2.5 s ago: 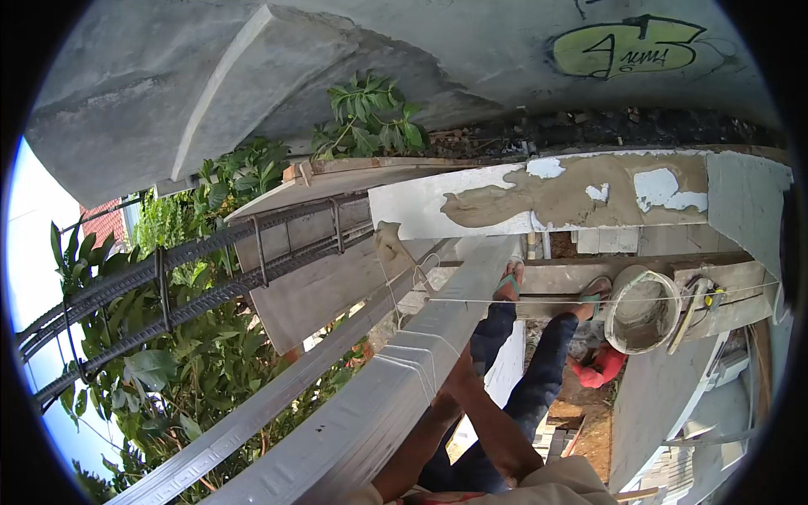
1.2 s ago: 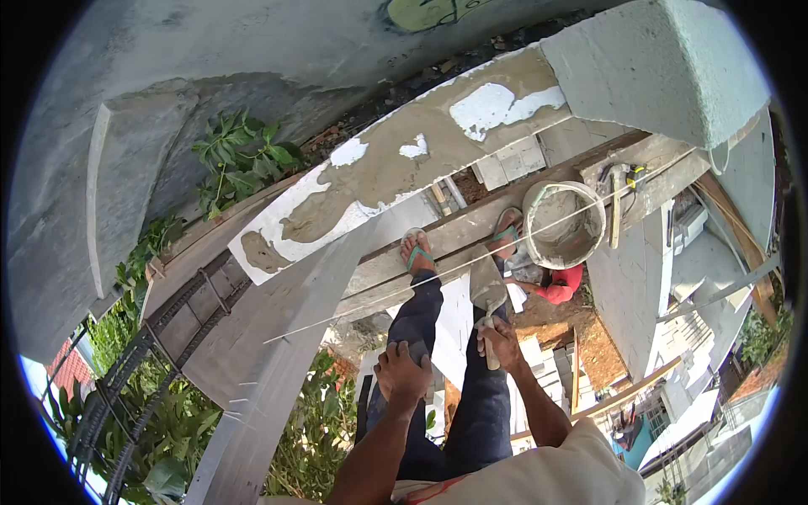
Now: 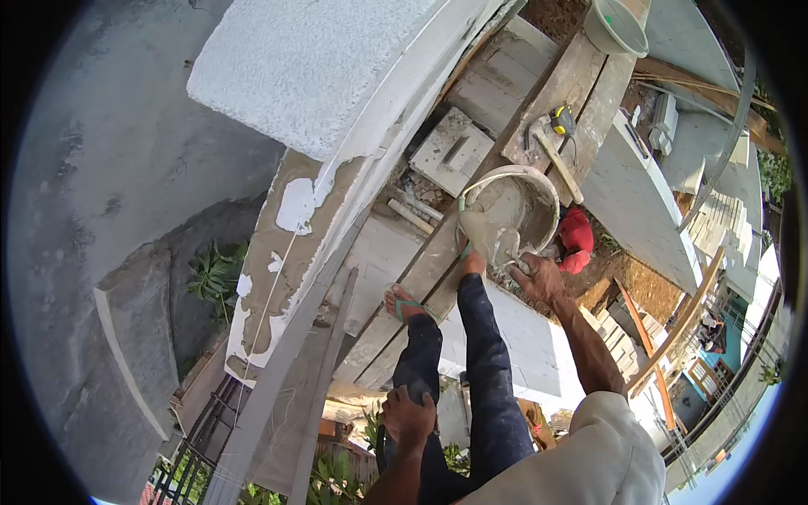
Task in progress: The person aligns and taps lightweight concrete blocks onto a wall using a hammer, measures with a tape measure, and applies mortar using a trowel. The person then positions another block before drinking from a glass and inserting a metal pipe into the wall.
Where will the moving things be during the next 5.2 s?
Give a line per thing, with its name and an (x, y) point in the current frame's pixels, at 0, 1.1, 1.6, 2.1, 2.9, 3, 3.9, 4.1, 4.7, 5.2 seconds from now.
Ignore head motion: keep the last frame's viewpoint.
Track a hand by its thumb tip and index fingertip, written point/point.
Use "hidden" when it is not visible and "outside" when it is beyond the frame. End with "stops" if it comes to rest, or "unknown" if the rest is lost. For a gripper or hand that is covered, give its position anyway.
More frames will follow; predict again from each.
mortar trowel with wooden handle: (492, 245) (354, 172) (427, 193) (431, 221) (433, 199) (464, 216) (535, 210) (544, 202) (511, 240) (512, 230)
right hand: (512, 273)/(520, 265) (463, 253)/(450, 247) (512, 245)/(502, 251) (494, 285)/(476, 274) (488, 206)/(478, 223) (526, 243)/(516, 252) (553, 241)/(557, 233) (554, 214)/(558, 206) (520, 246)/(524, 252) (502, 210)/(503, 220)

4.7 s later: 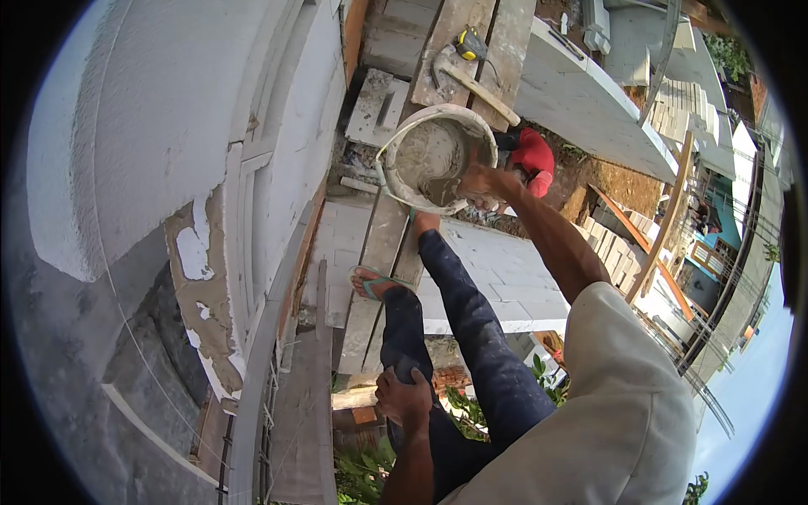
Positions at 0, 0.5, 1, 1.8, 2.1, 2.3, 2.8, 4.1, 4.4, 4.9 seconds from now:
mortar trowel with wooden handle: (447, 189) (440, 181) (441, 148) (424, 165) (435, 143) (463, 133) (462, 185) (434, 139) (461, 158) (427, 139)
right hand: (459, 192)/(465, 197) (424, 162)/(427, 172) (455, 147)/(451, 152) (441, 186)/(442, 181) (471, 157)/(471, 143) (479, 139)/(480, 129) (474, 204)/(480, 202) (444, 134)/(446, 139) (469, 167)/(465, 177) (440, 147)/(442, 144)

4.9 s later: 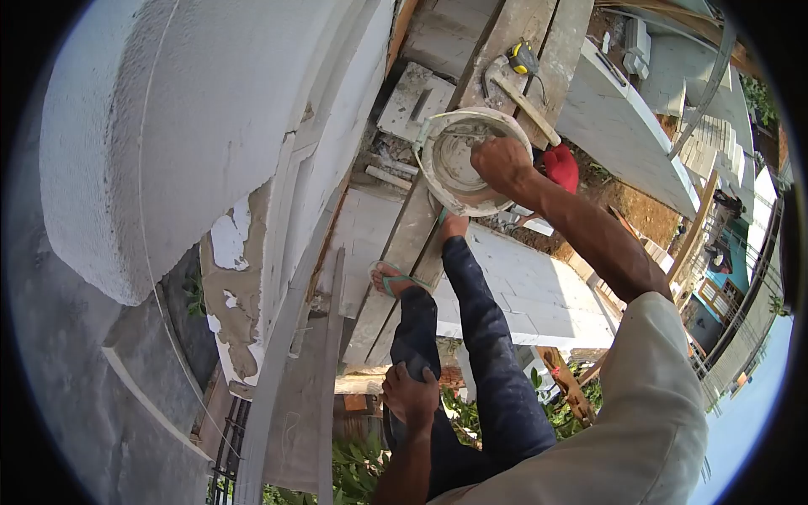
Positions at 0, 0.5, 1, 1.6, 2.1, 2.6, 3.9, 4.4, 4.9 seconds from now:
mortar trowel with wooden handle: (472, 149) (519, 158) (504, 172) (484, 185) stops
white lightweight concrete block: hidden hidden hidden hidden hidden hidden (606, 191) (622, 220) (693, 439)
left hand: (424, 372)/(401, 365) (424, 372)/(401, 365) (425, 374)/(400, 366) (421, 367)/(400, 357) (421, 359)/(402, 347) (423, 351)/(403, 340) (421, 349)/(402, 336) (412, 348)/(390, 336) (612, 426)/(664, 360)
right hand: (487, 161)/(489, 159) (532, 180)/(537, 174) (500, 215)/(512, 198) (465, 323)/(495, 300) (463, 319)/(488, 293) (506, 294)/(508, 300) (573, 191)/(610, 223) (622, 245)/(662, 248) unknown

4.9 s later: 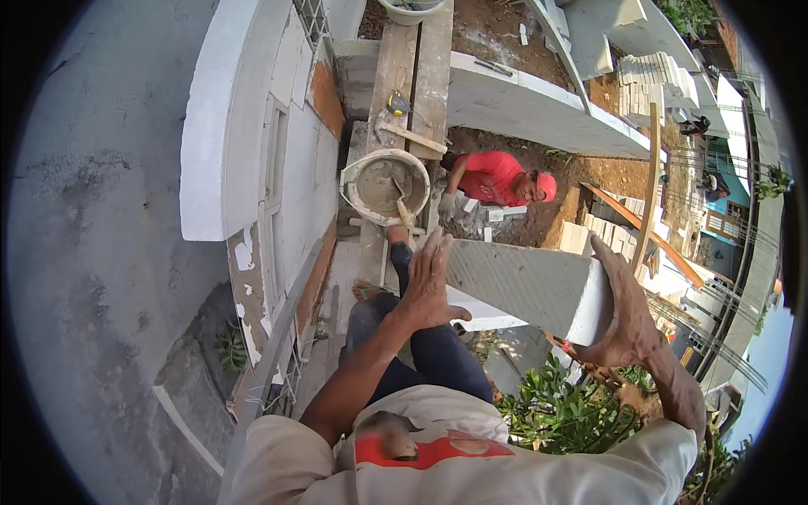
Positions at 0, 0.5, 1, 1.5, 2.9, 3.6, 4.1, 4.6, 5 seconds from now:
white lightweight concrete block: (524, 288) (436, 358) (390, 275) (284, 310) (301, 458) (265, 316) (210, 318) (170, 388) (183, 436)
left hand: (466, 305)/(449, 239) (415, 357)/(371, 319) (379, 416)/(296, 368) (302, 440)/(257, 361) (216, 455)/(218, 403) (171, 431)/(211, 353) (172, 399)/(194, 316) (197, 399)/(190, 347) (274, 386)/(268, 359)
right hand: (580, 345)/(599, 242) (557, 388)/(476, 349) (415, 373)/(389, 312) (396, 405)/(380, 317) outside/(264, 408) (347, 239)/(323, 217) (313, 351)/(282, 189) (202, 445)/(92, 373) (173, 432)/(122, 431)

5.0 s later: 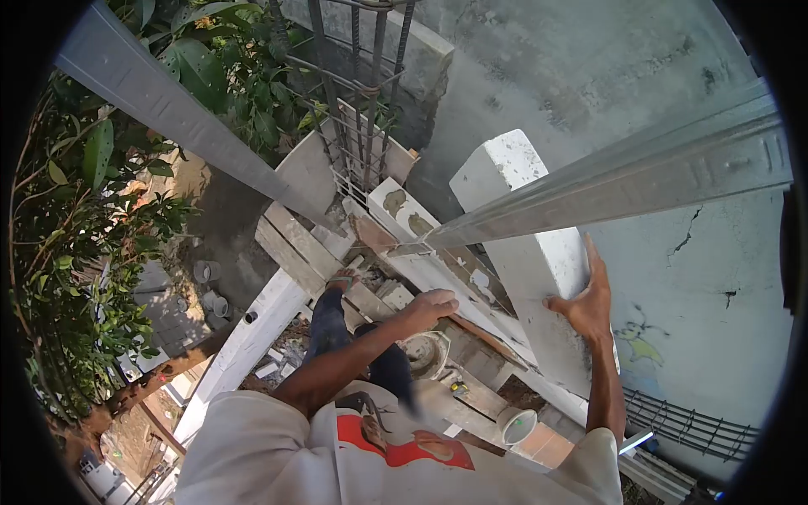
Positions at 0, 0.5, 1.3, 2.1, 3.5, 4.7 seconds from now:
white lightweight concrete block: (530, 259) (487, 200) (457, 208) (427, 216) (457, 246) (454, 242)
left hand: (453, 305)/(454, 295) (269, 383)/(268, 387) (280, 397)/(280, 396) (279, 401)/(281, 403) (493, 298)/(530, 277) (476, 285)/(524, 275)
right hand: (552, 304)/(589, 240) (512, 250)/(530, 193) (472, 253)/(492, 188) (449, 256)/(462, 205) (417, 373)/(442, 371) (388, 397)/(394, 397)

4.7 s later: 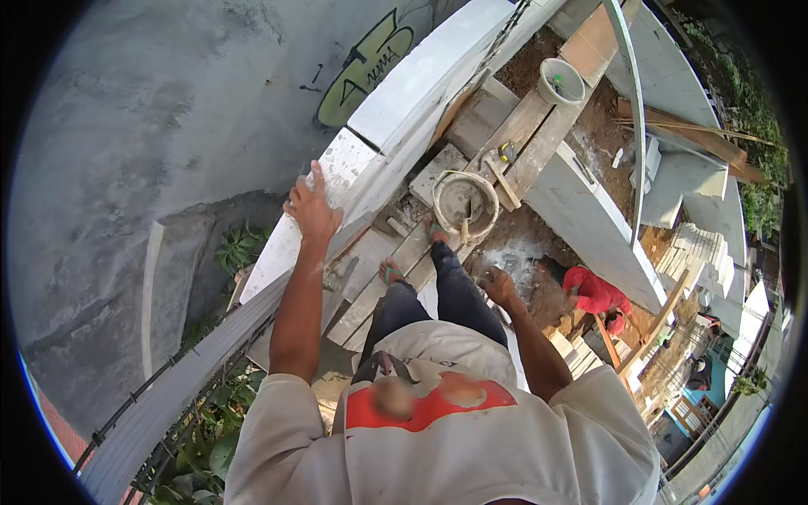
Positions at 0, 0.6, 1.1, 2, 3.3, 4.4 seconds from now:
left hand: (337, 210)/(314, 161) (369, 289)/(360, 257) (338, 337)/(334, 333) (349, 255)/(338, 239) (346, 199)/(312, 159) (339, 171)/(317, 157)
right hand: (480, 282)/(486, 269) (497, 310)/(492, 303) (457, 269)/(458, 251) (492, 275)/(495, 261) (380, 162)/(369, 170) (472, 199)/(471, 201)

